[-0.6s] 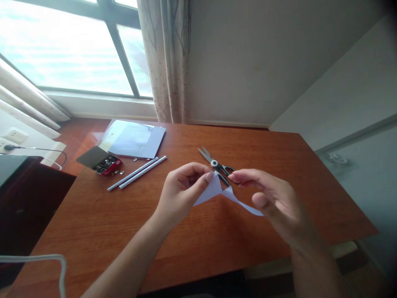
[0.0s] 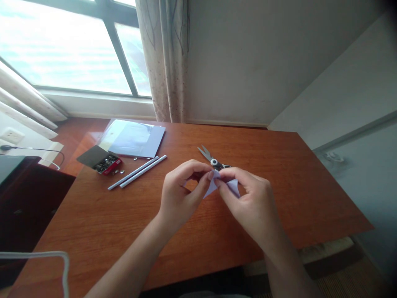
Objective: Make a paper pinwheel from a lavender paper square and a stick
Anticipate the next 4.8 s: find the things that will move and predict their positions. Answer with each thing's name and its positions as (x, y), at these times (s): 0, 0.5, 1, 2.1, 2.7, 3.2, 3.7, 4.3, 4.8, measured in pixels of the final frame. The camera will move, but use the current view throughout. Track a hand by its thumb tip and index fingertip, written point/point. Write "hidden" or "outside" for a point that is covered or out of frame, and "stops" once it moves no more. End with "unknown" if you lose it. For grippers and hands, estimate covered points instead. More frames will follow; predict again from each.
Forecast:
lavender paper square: (215, 184) (215, 183) (214, 184) (213, 183) (212, 184) (209, 183) (209, 183) (214, 194) (206, 225)
left hand: (214, 175)/(214, 177) (212, 177)/(215, 177) (211, 180)/(218, 180) (209, 180)/(213, 180) (207, 178)/(212, 177) (207, 178)/(212, 175) (207, 176)/(213, 175) (204, 173)/(211, 175) (213, 174)/(213, 180)
right hand: (219, 180)/(216, 181) (220, 176)/(216, 178) (221, 176)/(216, 178) (220, 176)/(213, 177) (218, 179)/(207, 173) (218, 182)/(207, 172) (217, 185)/(207, 171) (266, 176)/(245, 167) (219, 175)/(217, 173)

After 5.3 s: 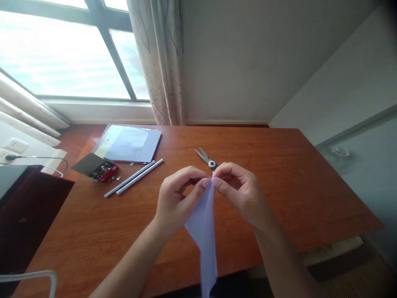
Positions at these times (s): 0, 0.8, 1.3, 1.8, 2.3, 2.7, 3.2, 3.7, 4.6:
lavender paper square: (205, 223) (214, 213) (211, 200) (209, 212) (213, 208) (212, 203) (211, 208) (210, 207) (209, 204)
left hand: (209, 181)/(208, 186) (206, 180)/(208, 182) (202, 174)/(203, 177) (204, 175)/(205, 178) (207, 181)/(210, 183) (208, 181)/(209, 183) (207, 184)/(212, 183) (205, 183)/(209, 184) (204, 183)/(209, 183)
right hand: (211, 180)/(214, 182) (221, 180)/(212, 180) (214, 193)/(213, 163) (211, 184)/(207, 177) (217, 179)/(212, 173) (213, 179)/(212, 180) (213, 180)/(214, 183) stops

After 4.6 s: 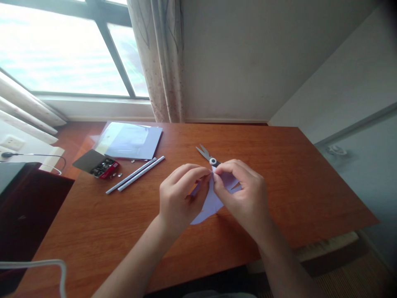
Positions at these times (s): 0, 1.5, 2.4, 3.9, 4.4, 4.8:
lavender paper square: (212, 199) (217, 207) (213, 211) (171, 226) (197, 213) (214, 216)
black and white scissors: (213, 162) (213, 162) (214, 162) (220, 180) (247, 154) (234, 152)
left hand: (207, 179)/(213, 178) (206, 174)/(208, 174) (207, 172)/(205, 173) (208, 170)/(204, 177) (210, 179)/(212, 180) (209, 180)/(214, 181)
right hand: (218, 176)/(215, 179) (222, 176)/(213, 188) (221, 174)/(221, 168) (233, 198)/(228, 172) (233, 188)/(238, 161) (219, 184)/(228, 154)

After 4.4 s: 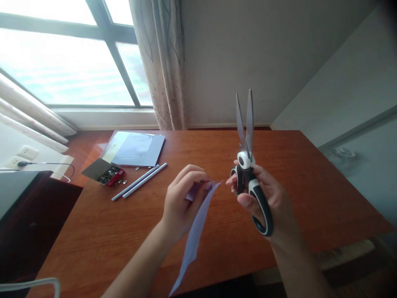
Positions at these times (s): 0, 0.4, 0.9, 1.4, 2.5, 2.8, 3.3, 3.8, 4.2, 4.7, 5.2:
lavender paper square: (198, 219) (215, 222) (218, 235) (218, 234) (224, 220) (225, 232) (223, 216) (212, 196) (218, 185) stops
black and white scissors: (245, 161) (233, 159) (241, 156) (236, 160) (238, 161) (229, 163) (263, 177) (241, 195) (230, 196) stops
left hand: (210, 185)/(213, 187) (210, 187)/(214, 187) (210, 183)/(208, 186) (213, 185)/(211, 189) (215, 191)/(213, 193) (221, 195)/(217, 199) (217, 188)/(216, 191) (214, 185)/(214, 189) (207, 184)/(210, 184) stops
right hand: (233, 194)/(237, 167) (220, 190)/(227, 161) (220, 187)/(223, 163) (224, 191)/(223, 169) (228, 194)/(223, 172) (224, 196)/(216, 174) (255, 210)/(254, 176) (254, 212)/(251, 188) (243, 210)/(242, 189) stops

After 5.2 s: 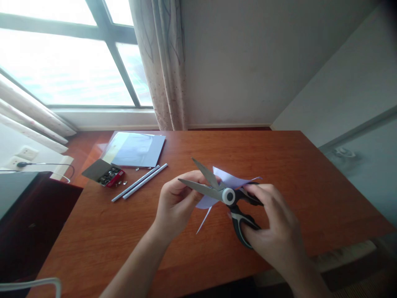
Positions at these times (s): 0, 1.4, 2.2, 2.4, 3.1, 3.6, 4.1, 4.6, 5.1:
lavender paper square: (220, 186) (221, 187) (221, 187) (221, 187) (216, 188) (209, 194) (209, 201) (203, 213) (205, 212)
black and white scissors: (229, 196) (230, 198) (230, 198) (230, 197) (262, 171) (227, 172) (231, 170) stops
left hand: (208, 187)/(213, 187) (210, 189)/(216, 191) (211, 189)/(219, 186) (212, 191)/(219, 188) (210, 183)/(213, 182) (214, 182)/(212, 181) (216, 190)/(221, 186) (215, 184)/(216, 186) (208, 179)/(209, 180)
right hand: (245, 209)/(243, 189) (248, 209)/(244, 187) (245, 207)/(244, 187) (244, 206)/(244, 186) (250, 196)/(260, 176) (220, 192)/(227, 169) (220, 192)/(224, 166) stops

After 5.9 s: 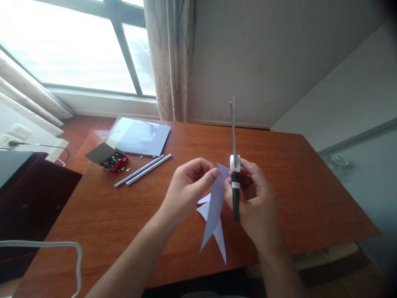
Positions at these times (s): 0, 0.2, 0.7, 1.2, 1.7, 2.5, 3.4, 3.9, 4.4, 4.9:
lavender paper square: (214, 207) (215, 207) (225, 187) (233, 169) (228, 180) (223, 194) (227, 212) (232, 203) (229, 205) (228, 204)
black and white scissors: (237, 164) (236, 164) (256, 151) (287, 142) (265, 148) (235, 148) (222, 160) stops
left hand: (224, 170)/(218, 179) (225, 170)/(219, 181) (235, 190)/(230, 179) (221, 173)/(215, 175) (226, 177)/(221, 182) (229, 186)/(226, 174) (225, 178)/(219, 187) (224, 177)/(220, 186) (226, 180)/(225, 185) (229, 181)/(226, 188)

